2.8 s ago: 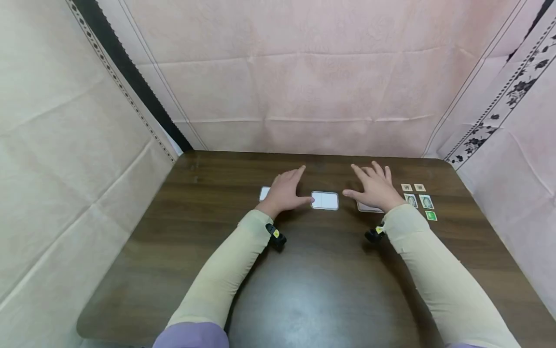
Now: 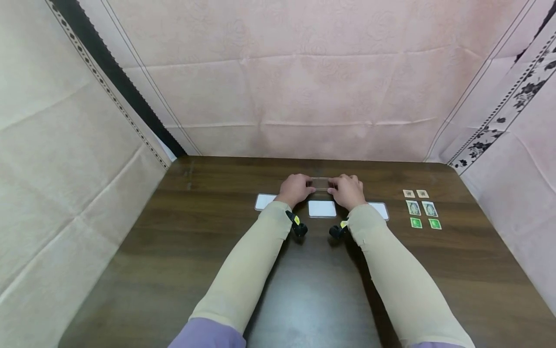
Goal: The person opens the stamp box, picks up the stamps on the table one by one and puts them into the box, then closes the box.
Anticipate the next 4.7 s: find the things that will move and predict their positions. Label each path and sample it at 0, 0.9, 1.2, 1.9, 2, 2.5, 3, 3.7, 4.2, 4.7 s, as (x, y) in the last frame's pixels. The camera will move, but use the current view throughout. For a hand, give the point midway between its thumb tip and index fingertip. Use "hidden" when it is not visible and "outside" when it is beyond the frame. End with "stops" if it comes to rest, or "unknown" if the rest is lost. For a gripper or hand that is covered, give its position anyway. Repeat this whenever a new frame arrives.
clear plastic box lid: (377, 210) (377, 210) (376, 210) (374, 210) (374, 210) (374, 210) (374, 211) (373, 210) (375, 208) (380, 197)
left hand: (312, 185) (311, 186) (316, 191) (357, 206) (359, 207) (361, 211) stops
right hand: (326, 184) (328, 186) (339, 188) (380, 208) (380, 210) (380, 212) (379, 212) (378, 212) (380, 212) (385, 200)

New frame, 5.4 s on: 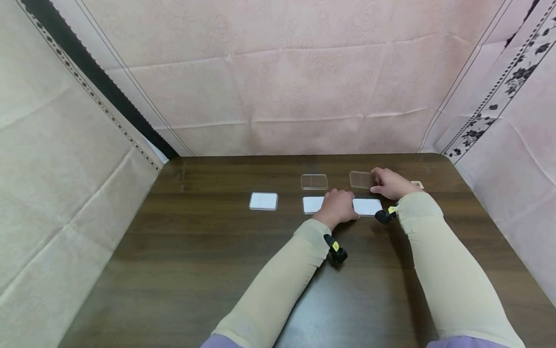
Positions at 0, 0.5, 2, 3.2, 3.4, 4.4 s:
left hand: (355, 211) (355, 209) (350, 197) (263, 197) (259, 199) (258, 207)
right hand: (370, 181) (368, 183) (363, 179) (304, 194) (285, 201) (269, 208)

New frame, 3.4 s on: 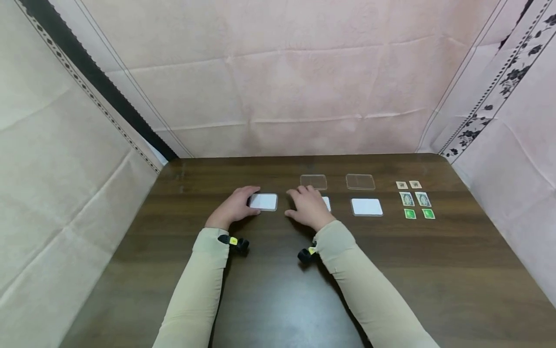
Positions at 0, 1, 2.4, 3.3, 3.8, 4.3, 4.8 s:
left hand: (259, 199) (258, 207) (258, 212) stops
right hand: (284, 202) (268, 208) (271, 210) (273, 208) (274, 205) (271, 212) (273, 211)

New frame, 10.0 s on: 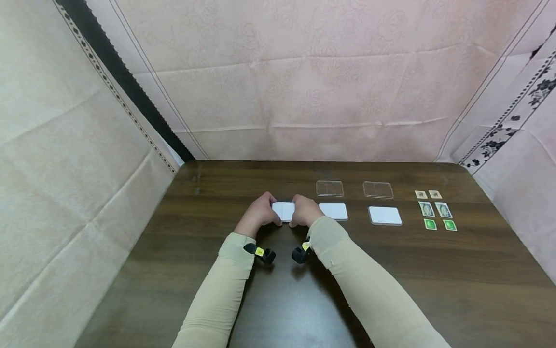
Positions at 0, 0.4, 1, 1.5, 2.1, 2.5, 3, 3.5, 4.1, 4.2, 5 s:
clear plastic box lid: (283, 211) (283, 211) (283, 211) (282, 211) (282, 212) (281, 212) (281, 211) (284, 210) (284, 189) stops
right hand: (289, 214) (289, 214) (289, 215) (288, 218) (289, 219) (289, 218) (288, 214) (291, 212) (289, 192) stops

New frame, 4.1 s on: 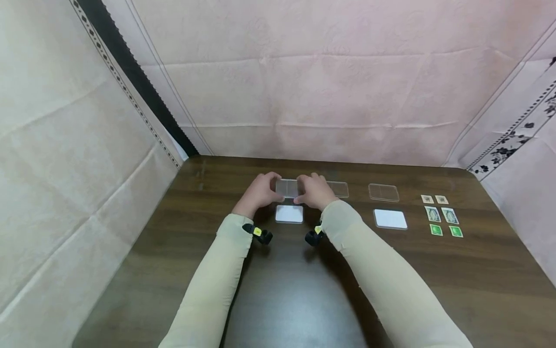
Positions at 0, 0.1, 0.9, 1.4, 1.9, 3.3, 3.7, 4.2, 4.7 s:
left hand: (281, 189) (281, 186) (281, 186) (276, 186) (314, 191) (379, 218) stops
right hand: (294, 191) (293, 189) (294, 187) (320, 171) (384, 175) (435, 213) (433, 213) (437, 209) (427, 206)

